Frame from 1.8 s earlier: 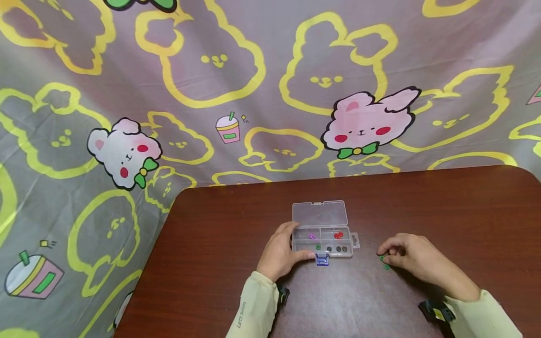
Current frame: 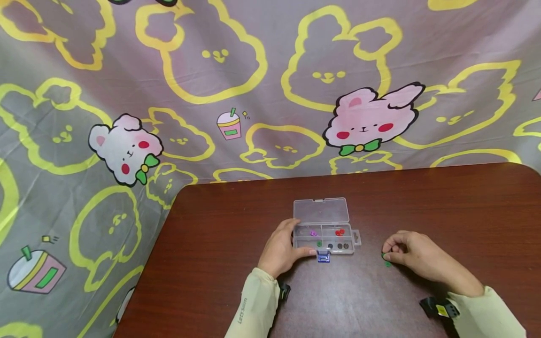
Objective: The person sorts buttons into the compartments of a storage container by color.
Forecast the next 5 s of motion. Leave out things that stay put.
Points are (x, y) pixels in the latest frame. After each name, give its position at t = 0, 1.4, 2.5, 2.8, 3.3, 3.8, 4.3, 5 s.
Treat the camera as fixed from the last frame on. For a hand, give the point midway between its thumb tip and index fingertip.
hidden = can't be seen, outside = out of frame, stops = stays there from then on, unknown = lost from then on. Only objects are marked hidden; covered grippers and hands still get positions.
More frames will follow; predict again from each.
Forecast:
small green button: (382, 254) (383, 253) (366, 244) (359, 243) (351, 239) (341, 239) (331, 240) (323, 240)
right hand: (384, 258) (384, 255) (368, 242) (362, 242) (353, 241) (342, 241) (334, 242) (325, 241)

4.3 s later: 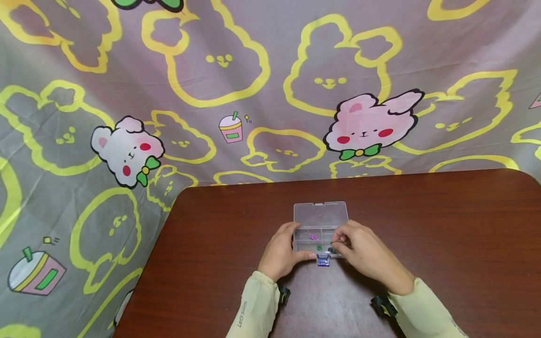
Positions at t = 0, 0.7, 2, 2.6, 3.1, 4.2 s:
small green button: (331, 243) (323, 243) (315, 245) stops
right hand: (334, 245) (325, 244) (315, 245) (315, 245) (315, 245) (330, 243)

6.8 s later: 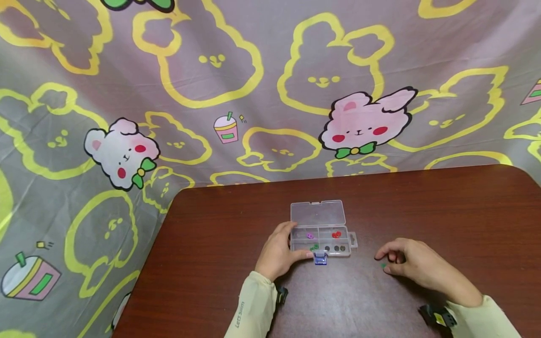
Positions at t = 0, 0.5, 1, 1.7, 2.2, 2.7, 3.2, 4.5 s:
small green button: (384, 265) (384, 265) (384, 265) (384, 265) (384, 265) (384, 263) (383, 262) (367, 247)
right hand: (380, 267) (382, 268) (384, 269) (387, 269) (386, 269) (385, 267) (386, 265) (369, 249)

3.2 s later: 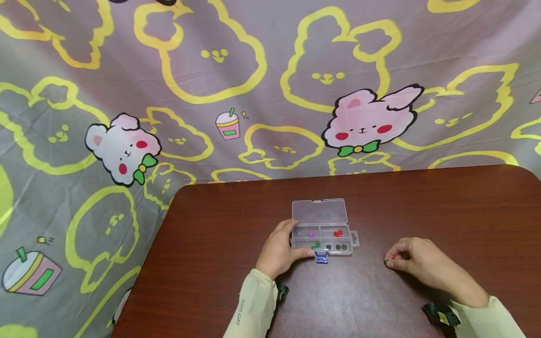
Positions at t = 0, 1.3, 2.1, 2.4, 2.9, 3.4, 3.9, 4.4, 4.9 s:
small green button: (385, 262) (369, 247) (353, 242) (348, 241) (339, 240) (330, 241) (323, 240) (317, 240) (313, 239)
right hand: (388, 265) (372, 249) (354, 244) (349, 243) (340, 243) (331, 241) (324, 241) (318, 241) (314, 241)

